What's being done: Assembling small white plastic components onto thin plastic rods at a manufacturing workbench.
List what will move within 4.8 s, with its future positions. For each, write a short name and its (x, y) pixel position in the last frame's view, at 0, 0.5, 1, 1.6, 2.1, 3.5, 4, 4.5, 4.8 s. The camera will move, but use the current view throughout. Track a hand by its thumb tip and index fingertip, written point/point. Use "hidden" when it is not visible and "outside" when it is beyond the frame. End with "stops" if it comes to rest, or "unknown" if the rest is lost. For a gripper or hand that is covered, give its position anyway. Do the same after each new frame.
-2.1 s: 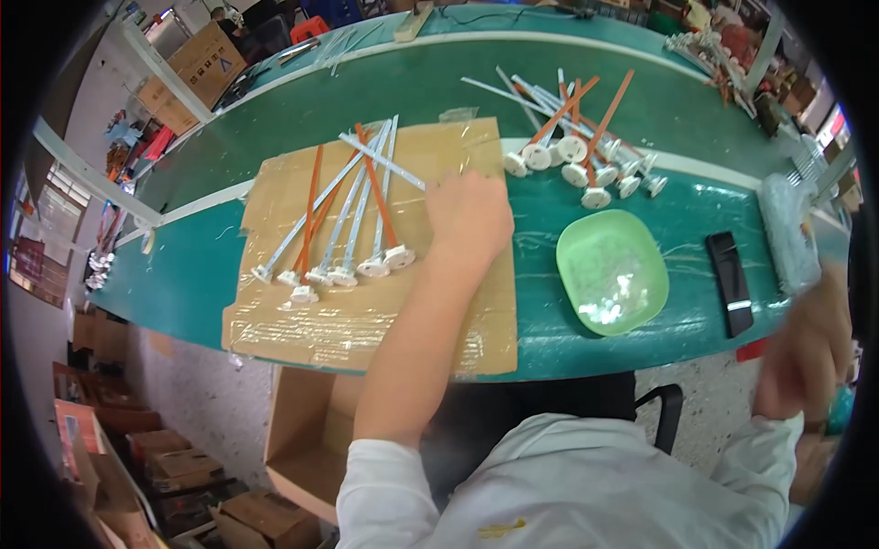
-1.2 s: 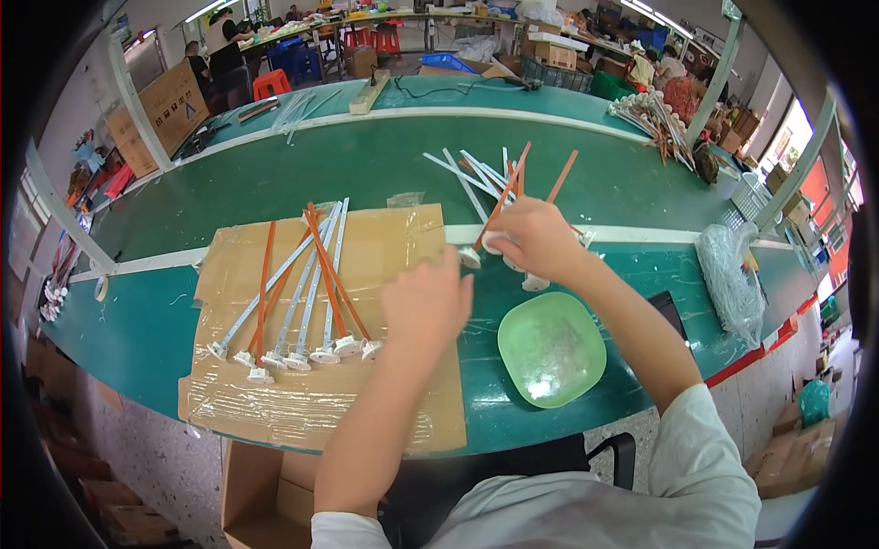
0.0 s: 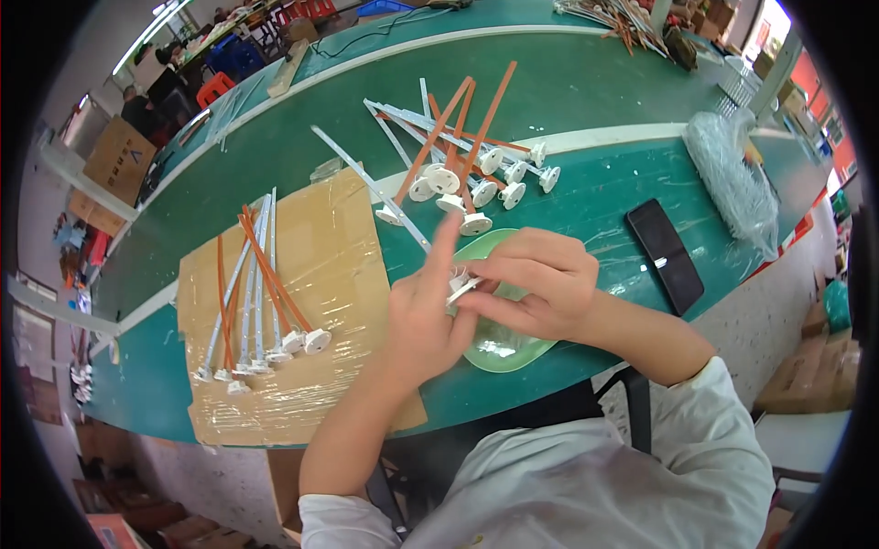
orange-backed LED rod with white base: (391, 207) (390, 189) (394, 211) (340, 204) (345, 200) (368, 202) (362, 211) (388, 243) (390, 242)
left hand: (479, 298)/(475, 218) (469, 290)/(429, 213) (467, 280)/(456, 228) (456, 264)/(436, 241) (457, 267)/(438, 243) (448, 276)/(431, 266) (463, 279)/(438, 235) (444, 275)/(448, 207) (451, 272)/(456, 212)
right hand: (468, 299)/(477, 269) (471, 288)/(465, 282) (468, 285)/(457, 268) (498, 295)/(488, 279) (497, 299)/(487, 285) (465, 281)/(471, 261) (483, 271)/(478, 266) (475, 283)/(476, 277) (468, 283)/(470, 276)

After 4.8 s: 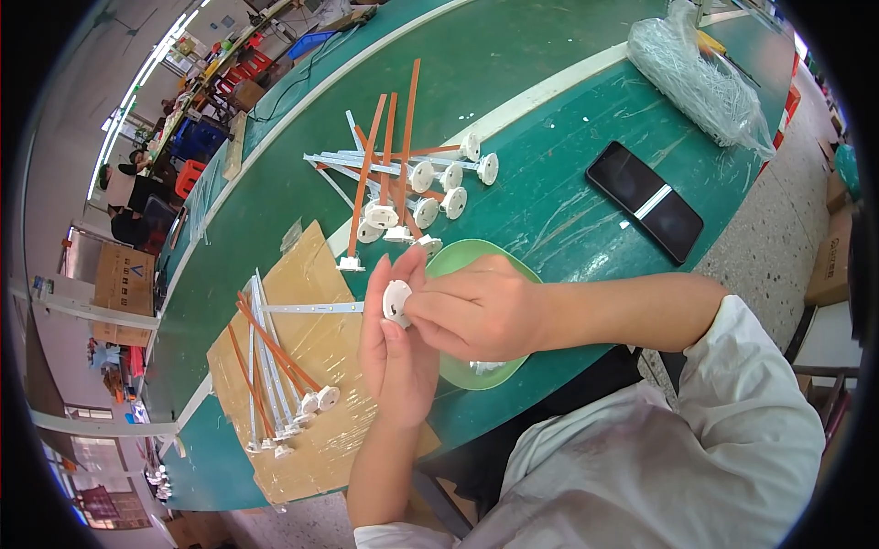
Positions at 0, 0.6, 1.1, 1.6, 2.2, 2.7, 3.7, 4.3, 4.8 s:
orange-backed LED rod with white base: (334, 307) (333, 287) (357, 248) (362, 247) (325, 269) (315, 272) (274, 303) (283, 304) hidden
orange-backed LED rod with white base: (364, 177) (364, 177) (364, 177) (364, 177) (364, 177) (364, 177) (364, 177) (355, 195) (283, 293)
left hand: (389, 320)/(388, 252) (389, 315)/(369, 253) (405, 309)/(362, 251) (401, 305)/(382, 265) (412, 301)/(384, 271) (398, 300)/(373, 270) (326, 314)/(317, 307) (388, 279)/(379, 257) (343, 297)/(338, 299)
right hand: (423, 316)/(418, 312) (428, 305)/(421, 299) (417, 304)/(405, 286) (419, 291)/(409, 277) (428, 283)/(424, 276) (430, 289)/(439, 285) (505, 131)/(508, 125) (469, 164)/(482, 159) (448, 209)/(454, 206)

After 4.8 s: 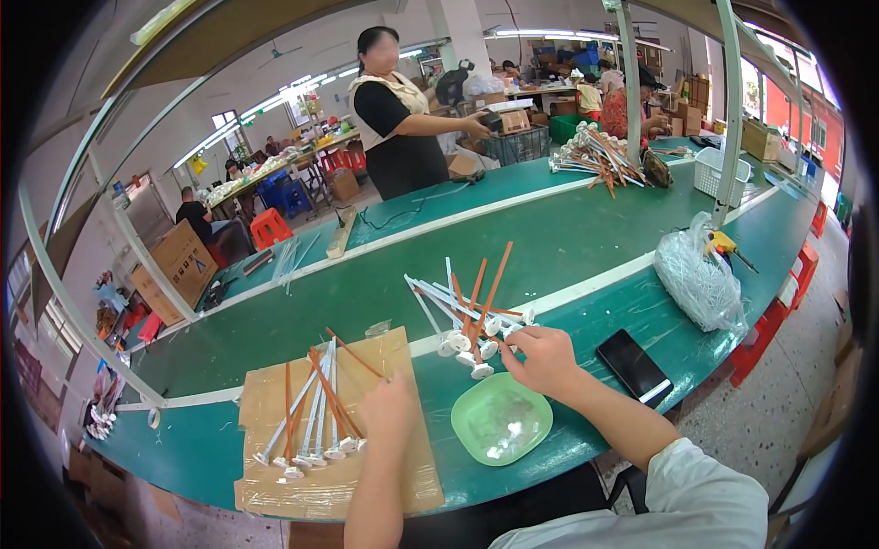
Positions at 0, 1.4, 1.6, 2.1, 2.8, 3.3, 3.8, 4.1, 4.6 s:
orange-backed LED rod with white base: (361, 361) (348, 382) stops
orange-backed LED rod with white base: (467, 313) (428, 347) (420, 345) (417, 340) (409, 339) (410, 339) (414, 339) (411, 337) (429, 338)
left hand: (404, 384)/(398, 384) (469, 404)/(475, 377) (467, 401)/(472, 377) (458, 399)/(466, 377) (450, 394)/(456, 372) (449, 387)/(454, 366) (452, 390)/(458, 368) (447, 391)/(454, 371) (459, 402)/(458, 372)
right hand: (506, 348)/(510, 347) (482, 400)/(483, 386) (481, 396)/(480, 385) (480, 396)/(480, 387) (510, 435)/(506, 433) (497, 405)/(489, 401) (490, 407)/(483, 402) (486, 404)/(480, 398) (482, 395)/(478, 391)

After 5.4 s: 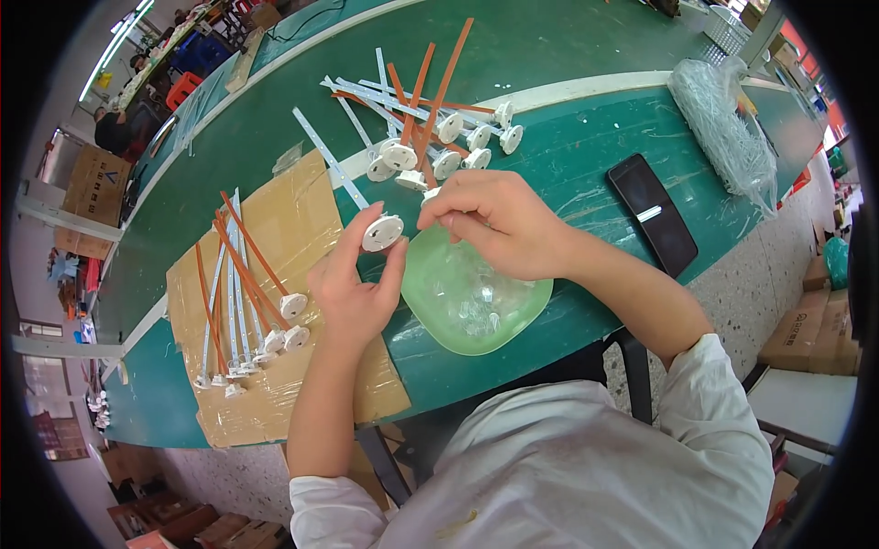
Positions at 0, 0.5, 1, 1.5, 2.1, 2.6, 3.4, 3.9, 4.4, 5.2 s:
orange-backed LED rod with white base: (341, 173) (331, 164) (345, 170) (353, 183) (346, 181) (363, 169) (347, 225) (340, 225) (338, 224) (334, 237)
left hand: (400, 242)/(380, 204) (390, 235)/(374, 199) (399, 255)/(383, 206) (418, 263)/(385, 216) (401, 254)/(367, 211) (411, 266)/(387, 217) (398, 276)/(385, 220) (401, 272)/(385, 219) (399, 271)/(383, 219) (412, 271)/(390, 220)
right hand: (447, 219)/(426, 217) (449, 214)/(433, 214) (441, 232)/(427, 224) (439, 257)/(432, 248) (450, 261)/(452, 246) (443, 253)/(440, 248) (443, 266)/(441, 252) (448, 261)/(441, 250) (449, 262)/(442, 248) (446, 264)/(426, 246)

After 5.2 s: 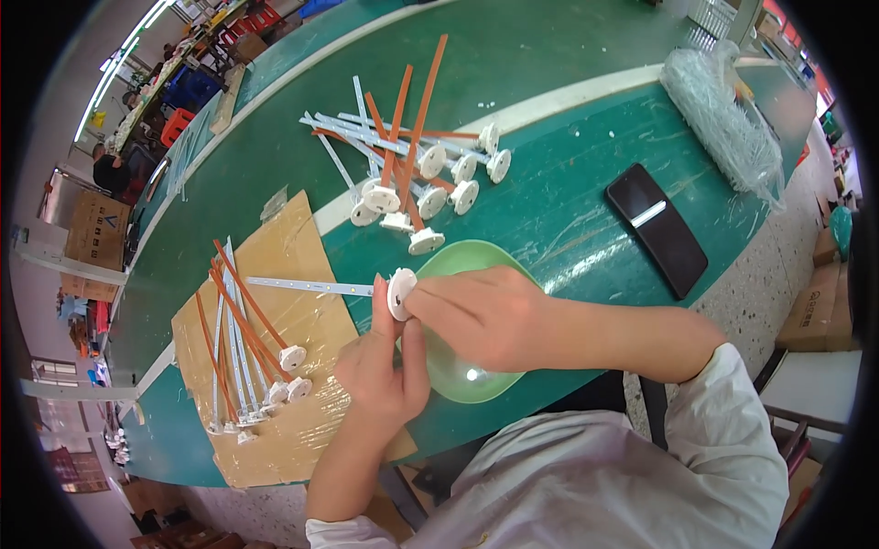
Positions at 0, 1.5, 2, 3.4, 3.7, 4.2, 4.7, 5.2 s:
orange-backed LED rod with white base: (327, 288) (273, 302) stops
orange-backed LED rod with white base: (394, 132) (315, 216) (343, 245) (332, 246) (334, 250) (345, 268) (340, 266) (337, 265)
left hand: (407, 323)/(376, 276) (405, 308)/(367, 250) (436, 325)/(419, 265) (420, 303)/(418, 274) (419, 302)/(417, 275) (416, 314)/(401, 292) (402, 314)/(379, 294) (404, 312)/(387, 292)
right hand: (439, 317)/(415, 303) (415, 298)/(395, 277) (440, 314)/(415, 311) (463, 304)/(452, 296) (456, 316)/(452, 307) (441, 310)/(437, 300) stops

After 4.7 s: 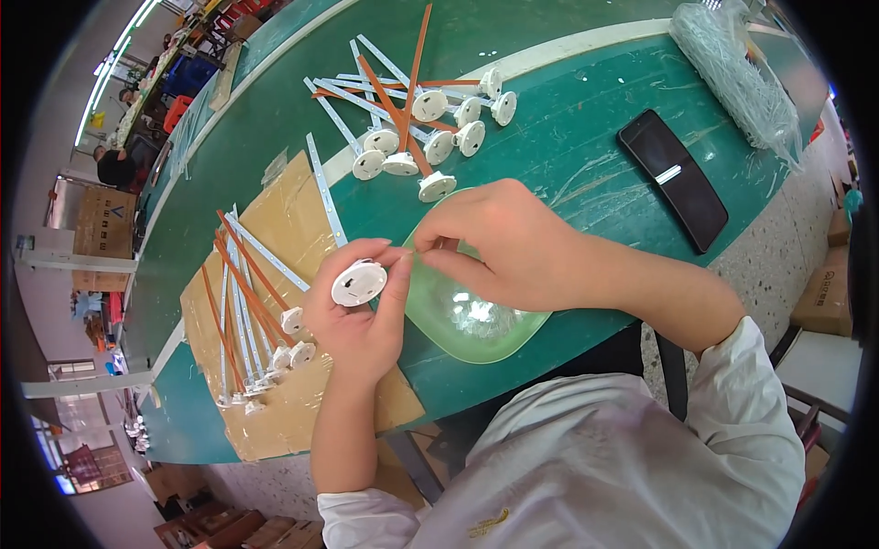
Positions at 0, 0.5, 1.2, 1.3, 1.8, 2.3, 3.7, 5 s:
orange-backed LED rod with white base: (332, 211) (331, 212) (307, 262) (309, 260) (280, 217) (295, 239) (287, 259) (287, 259)
orange-backed LED rod with white base: (413, 85) (413, 85) (413, 85) (413, 85) (413, 85) (413, 78) (334, 216) (265, 152)
left hand: (402, 262)/(376, 241) (405, 261)/(385, 239) (386, 277)/(357, 210) (391, 276)/(366, 211) (382, 265)/(357, 209) (374, 247)/(363, 229) (423, 275)/(413, 222) (392, 264)/(397, 243)
right hand: (438, 256)/(436, 243) (436, 254)/(435, 246) (430, 271)/(419, 260) (431, 272)/(417, 260) (428, 258)/(403, 248) (400, 163)/(387, 157) (429, 274)/(411, 262) (453, 285)/(435, 291)

